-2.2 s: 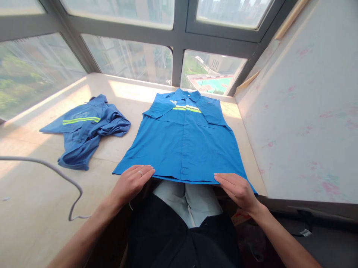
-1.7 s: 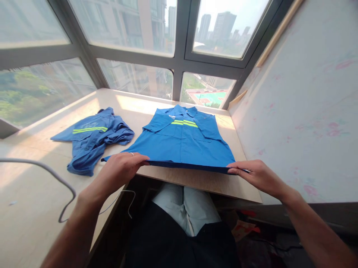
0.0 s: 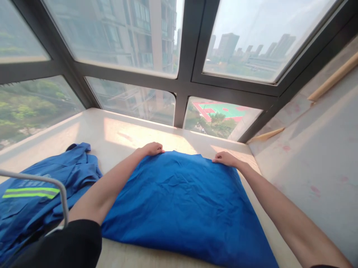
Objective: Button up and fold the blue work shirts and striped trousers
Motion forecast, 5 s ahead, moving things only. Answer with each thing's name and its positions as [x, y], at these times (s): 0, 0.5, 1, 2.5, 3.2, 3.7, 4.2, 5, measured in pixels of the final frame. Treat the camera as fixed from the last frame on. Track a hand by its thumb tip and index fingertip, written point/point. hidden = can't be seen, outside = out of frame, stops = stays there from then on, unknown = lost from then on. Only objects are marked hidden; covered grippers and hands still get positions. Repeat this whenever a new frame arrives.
bright blue work shirt with reflective stripes: [185, 199] [185, 198] [186, 198] [194, 243] [191, 232] [194, 238] [198, 250] [198, 261]
left hand: [165, 150]/[159, 152] [163, 145]/[159, 145] [182, 161]/[178, 150] [193, 207]/[191, 187] [152, 204]/[151, 186] [158, 212]/[152, 199] outside/[163, 239] outside/[93, 252]
right hand: [210, 159]/[218, 162] [214, 154]/[217, 158] [197, 166]/[199, 157] [194, 210]/[198, 190] [226, 219]/[228, 199] [226, 226]/[232, 206] outside/[209, 251] outside/[247, 256]

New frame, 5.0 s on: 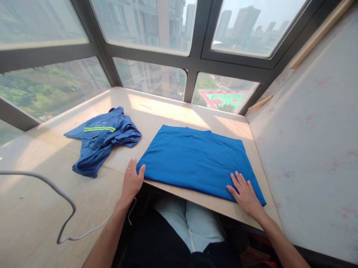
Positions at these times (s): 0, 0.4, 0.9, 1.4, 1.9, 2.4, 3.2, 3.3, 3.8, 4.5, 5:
bright blue work shirt with reflective stripes: [199, 161] [200, 161] [200, 161] [198, 161] [201, 160] [205, 168] [193, 154] [194, 151] [198, 162] [201, 162] [202, 162]
left hand: [144, 166]/[139, 159] [135, 180]/[134, 177] [140, 163]/[141, 167] [135, 166]/[135, 165] [149, 154]/[150, 153] [184, 171]/[189, 152] [185, 163]/[193, 141] [194, 168]/[208, 149] [223, 185]/[229, 175] [230, 193]/[237, 182] [237, 207]/[236, 185]
right hand: [228, 186]/[230, 175] [194, 172]/[193, 161] [162, 170]/[159, 159] [167, 176]/[165, 163] [166, 152]/[165, 148] [169, 133]/[175, 131] [176, 113]/[179, 111] [184, 115]/[187, 113] [211, 139]/[213, 141] [223, 141]/[223, 137] [218, 144]/[223, 133]

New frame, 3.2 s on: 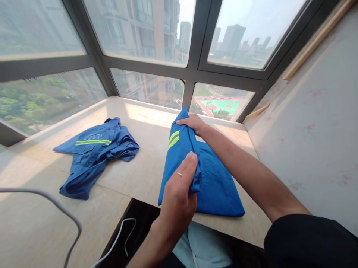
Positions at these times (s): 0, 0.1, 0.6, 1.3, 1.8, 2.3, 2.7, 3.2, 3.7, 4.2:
bright blue work shirt with reflective stripes: [196, 167] [196, 163] [200, 174] [203, 174] [203, 174] [206, 177] [208, 177] [205, 176] [205, 174] [203, 174]
left hand: [191, 184]/[198, 158] [200, 188]/[215, 165] [231, 203]/[235, 189] [238, 211]/[244, 198] [248, 227]/[243, 200] [192, 202]/[193, 184] [174, 197]/[185, 179] [176, 205]/[190, 193] [201, 177]/[198, 163] [199, 179]/[196, 165]
right hand: [176, 125]/[179, 123] [184, 127]/[188, 125] [213, 150]/[214, 152] [225, 151]/[224, 147] [220, 155]/[224, 143] [213, 167]/[216, 157] unknown

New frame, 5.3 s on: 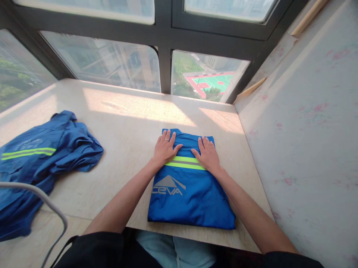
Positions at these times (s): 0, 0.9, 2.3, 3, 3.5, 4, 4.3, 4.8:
bright blue work shirt with reflective stripes: [189, 181] [197, 186] [229, 180] [236, 184] [232, 184] [231, 187] stops
left hand: [181, 145]/[174, 132] [187, 153]/[180, 139] [228, 231]/[232, 204] [223, 225]/[223, 195] [206, 217]/[213, 202] [198, 225]/[203, 202] [199, 224]/[204, 202] [203, 221]/[203, 197]
right hand: [192, 150]/[199, 139] [199, 153]/[205, 142] [226, 148]/[230, 139] [222, 200]/[226, 182] [242, 208]/[250, 190] [243, 208]/[250, 190] [246, 207]/[252, 188] [245, 207]/[254, 191]

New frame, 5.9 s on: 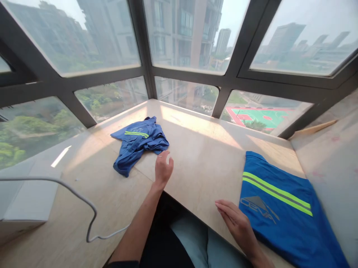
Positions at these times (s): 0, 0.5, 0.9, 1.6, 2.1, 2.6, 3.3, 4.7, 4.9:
darker blue work shirt with chest pockets: [139, 141] [140, 142] [174, 148] [202, 172] [200, 171] [191, 153] [209, 179] [208, 186] [208, 186]
left hand: [171, 158]/[171, 152] [146, 142]/[144, 140] [175, 137]/[177, 132] [187, 172]/[184, 171] [186, 164]/[184, 158] [147, 143]/[147, 139] [189, 157]/[193, 143] [205, 169]/[198, 163] [206, 166]/[201, 161]
right hand: [221, 211]/[215, 206] [209, 211]/[204, 207] [211, 206]/[206, 201] [228, 166]/[229, 155] [227, 153]/[227, 150] [266, 115]/[261, 109] [284, 184]/[286, 181] [285, 188]/[271, 177] [273, 194]/[270, 189]

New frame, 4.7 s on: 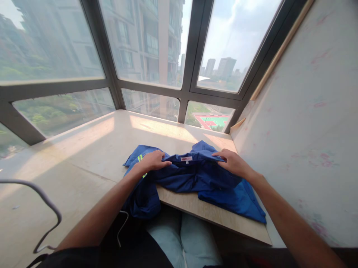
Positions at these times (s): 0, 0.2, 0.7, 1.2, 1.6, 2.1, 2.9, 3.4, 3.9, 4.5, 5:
darker blue work shirt with chest pockets: [173, 175] [174, 176] [175, 174] [176, 176] [178, 177] [180, 176] [180, 172] [185, 169] [176, 135] [190, 125] [186, 148]
left hand: [169, 162]/[165, 159] [170, 160]/[167, 158] [157, 153]/[161, 152] [171, 164]/[167, 152] [180, 165]/[182, 157] [177, 155]/[178, 154] [175, 143]/[176, 140] [165, 141]/[166, 141] [149, 76]/[150, 68] outside [172, 82]/[172, 79]
right hand: [218, 161]/[211, 156] [212, 167]/[211, 165] [217, 162]/[212, 162] [223, 159]/[221, 160] [220, 167]/[217, 165] [212, 171]/[210, 166] [207, 159]/[203, 157] [225, 140]/[223, 141] [236, 91]/[234, 96] [244, 43]/[237, 48] [212, 95]/[210, 96]

